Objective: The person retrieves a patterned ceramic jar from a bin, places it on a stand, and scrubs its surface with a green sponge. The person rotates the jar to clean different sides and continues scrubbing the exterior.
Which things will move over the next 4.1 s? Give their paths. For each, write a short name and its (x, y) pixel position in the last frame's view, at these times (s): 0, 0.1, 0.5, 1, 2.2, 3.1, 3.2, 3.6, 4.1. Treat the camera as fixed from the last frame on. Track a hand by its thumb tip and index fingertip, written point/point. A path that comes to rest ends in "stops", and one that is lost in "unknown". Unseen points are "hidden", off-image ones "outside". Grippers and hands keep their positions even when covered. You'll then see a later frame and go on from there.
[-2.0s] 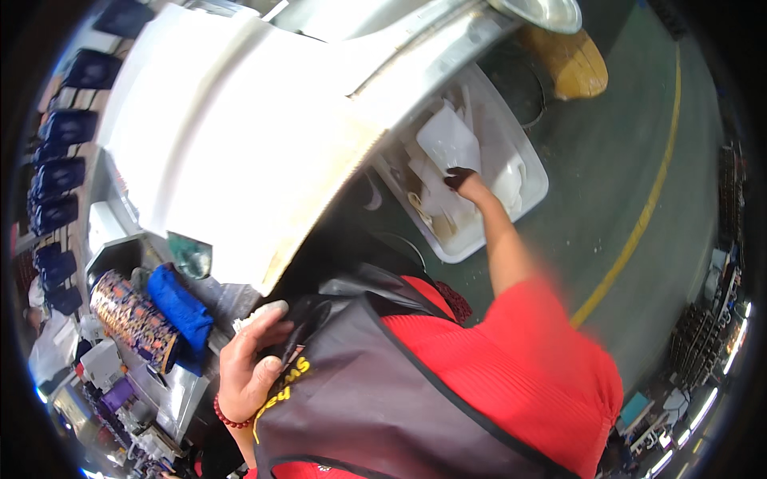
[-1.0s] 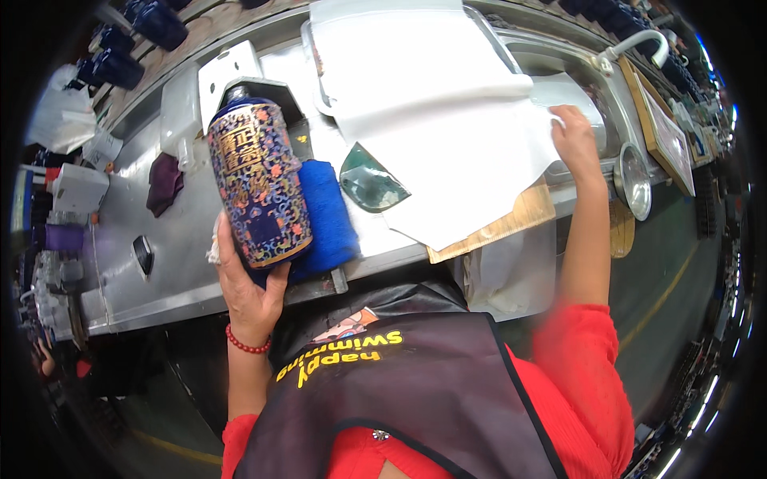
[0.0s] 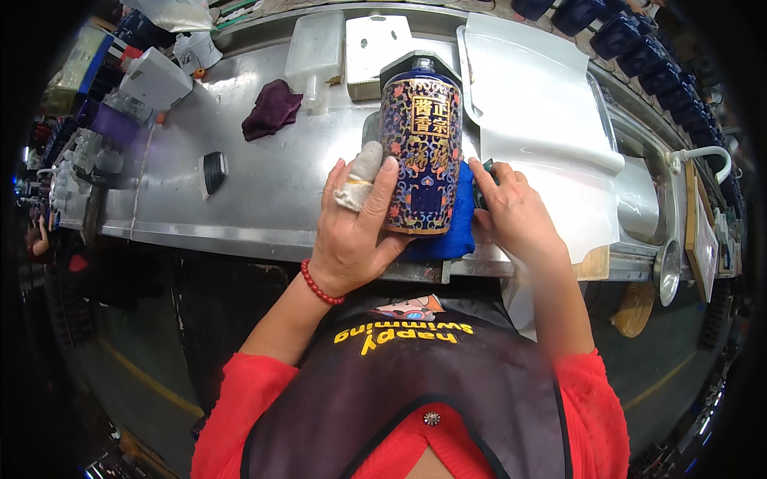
flat green scraper: (484, 182) (485, 178) (539, 189) hidden hidden (464, 185) (466, 171) (470, 118) (471, 115)
left hand: (407, 233)/(397, 161) (406, 234)/(413, 175) (399, 228)/(429, 203) (405, 258)/(390, 187) (403, 231)/(410, 181) (416, 260)/(391, 165) (403, 250)/(381, 153) (411, 190)/(394, 95) (437, 183)/(408, 85)
right hand: (486, 215)/(478, 161) (492, 211)/(478, 163) (547, 175)/(537, 154) (482, 240)/(458, 206) (438, 235)/(459, 180) (426, 244)/(446, 174) (431, 237)/(451, 161) (433, 170)/(445, 104) (429, 161)/(439, 99)

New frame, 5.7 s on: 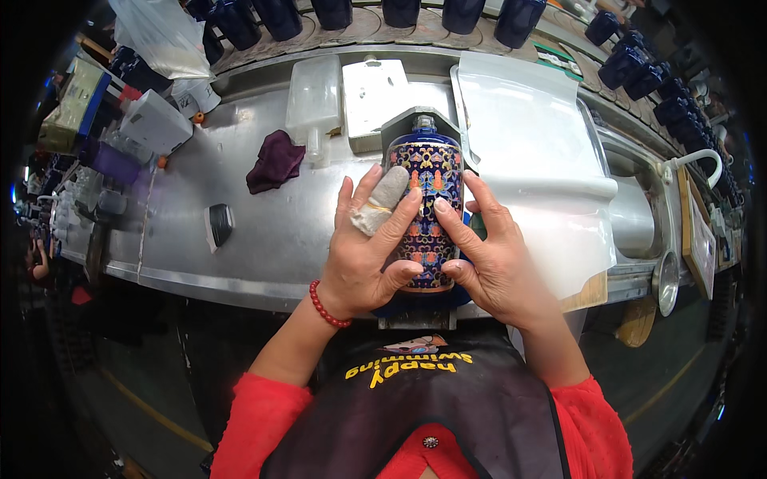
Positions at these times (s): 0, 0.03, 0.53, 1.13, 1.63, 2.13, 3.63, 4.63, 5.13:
flat green scraper: (477, 223) (477, 223) (475, 230) (483, 255) (473, 273) (473, 275) (476, 179) (472, 172) (437, 181)
left hand: (429, 269)/(415, 187) (432, 272)/(419, 192) (437, 287)/(419, 204) (419, 317)/(401, 230) (426, 316)/(413, 242) (427, 325)/(404, 245) (446, 255)/(411, 155) (450, 250)/(405, 152) (436, 307)/(390, 209)
right hand: (442, 266)/(437, 205) (443, 269)/(435, 209) (441, 275)/(434, 218) (449, 296)/(442, 242) (439, 314)/(430, 266) (445, 319)/(433, 275) (437, 223)/(441, 158) (437, 214)/(442, 149) (460, 192)/(445, 167)

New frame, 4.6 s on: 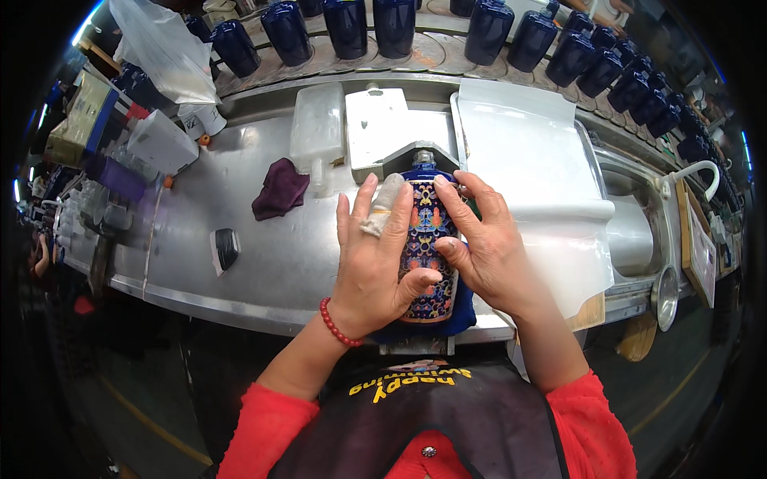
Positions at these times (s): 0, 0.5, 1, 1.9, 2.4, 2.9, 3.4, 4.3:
flat green scraper: (470, 205) (436, 215) (473, 285) (454, 270) (446, 340) (468, 298) (441, 303) (442, 360)
left hand: (447, 281)/(405, 187) (435, 334)/(391, 242) (442, 350)/(409, 270) (430, 314)/(380, 242) (430, 313)/(379, 246) (428, 334)/(404, 283) (431, 310)/(403, 245) (423, 312)/(380, 241)
right hand: (436, 245)/(441, 183) (458, 225)/(443, 204) (466, 293)/(468, 277) (462, 301)/(450, 287) (463, 345)/(451, 333) (461, 307)/(466, 292) (446, 310)/(439, 300) (446, 351)/(437, 346)

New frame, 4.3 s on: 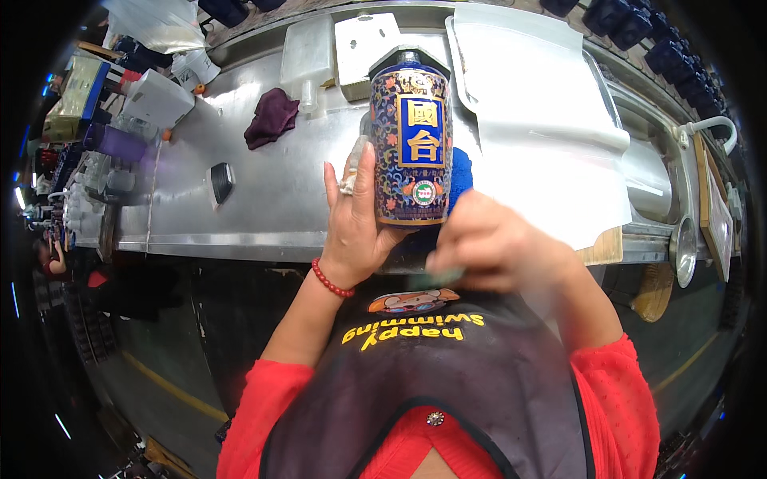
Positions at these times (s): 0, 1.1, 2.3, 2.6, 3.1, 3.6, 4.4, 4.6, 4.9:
flat green scraper: (436, 275) (469, 185) (466, 189) (487, 192) hidden hidden (460, 108) hidden hidden
left hand: (419, 227)/(367, 148) (391, 121)/(398, 61) (414, 223)/(371, 156) (412, 227)/(401, 167) (415, 229)/(395, 160) (429, 182)/(386, 88) (433, 183)/(392, 87) (436, 179)/(393, 86) (435, 174)/(393, 80)
right hand: (443, 267)/(429, 256) (465, 185)/(468, 174) (462, 178)/(459, 172) (484, 184)/(485, 168) (473, 180)/(446, 130) (429, 148)/(433, 88) (421, 142)/(421, 86) stops

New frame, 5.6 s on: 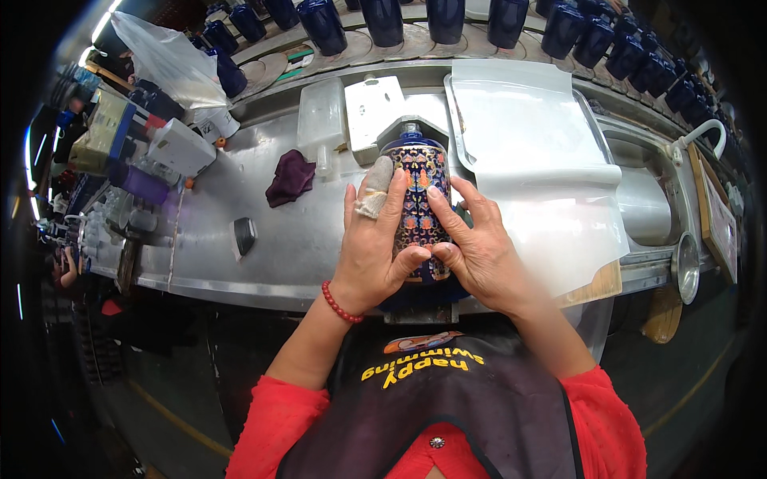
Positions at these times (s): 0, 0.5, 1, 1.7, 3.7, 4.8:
flat green scraper: hidden hidden (464, 231) hidden (474, 279) (469, 282)
left hand: (433, 262)/(399, 175) (432, 269)/(402, 181) (428, 284)/(401, 203) (457, 284)/(430, 198) (425, 300)/(418, 271) (410, 277)/(408, 259)
right hand: (431, 249)/(430, 194) (435, 254)/(429, 202) (438, 267)/(433, 213) (444, 243)/(447, 188) (467, 274)/(469, 261) (464, 275)/(464, 263)

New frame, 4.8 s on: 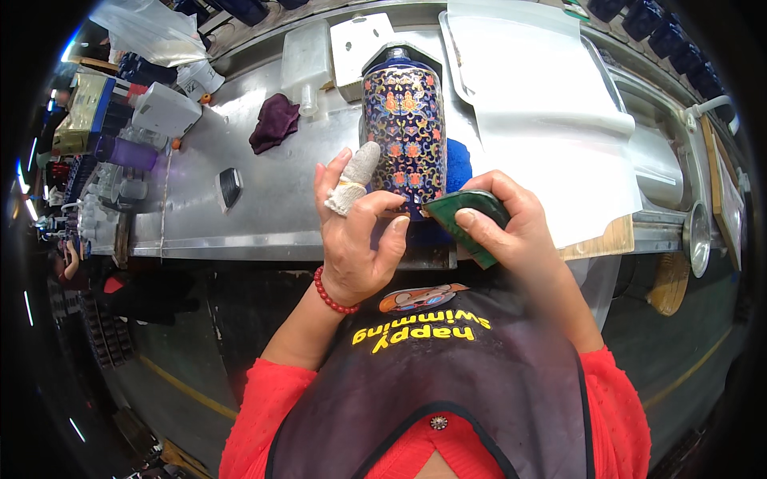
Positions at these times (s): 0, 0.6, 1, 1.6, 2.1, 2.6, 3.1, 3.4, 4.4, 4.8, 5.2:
flat green scraper: (467, 222) (470, 228) (466, 229) (448, 235) (447, 234) (447, 233) (446, 233) (446, 233) (464, 230) (465, 235) (467, 230)
left hand: (400, 216)/(396, 194) (401, 231)/(420, 218) (395, 228)/(395, 217) (407, 217)/(393, 186) (406, 220)/(394, 184) (408, 218)/(395, 182) (408, 217)/(396, 179) (408, 218)/(397, 180) (407, 214)/(392, 172) (406, 216)/(391, 167) (405, 215)/(391, 162)
right hand: (462, 214)/(462, 200) (462, 222)/(462, 208) (458, 222)/(458, 206) (464, 252)/(450, 234) (461, 256)/(450, 234) (461, 257)/(450, 232) (460, 260)/(449, 236) (458, 258)/(449, 234) (462, 231)/(460, 214) stops

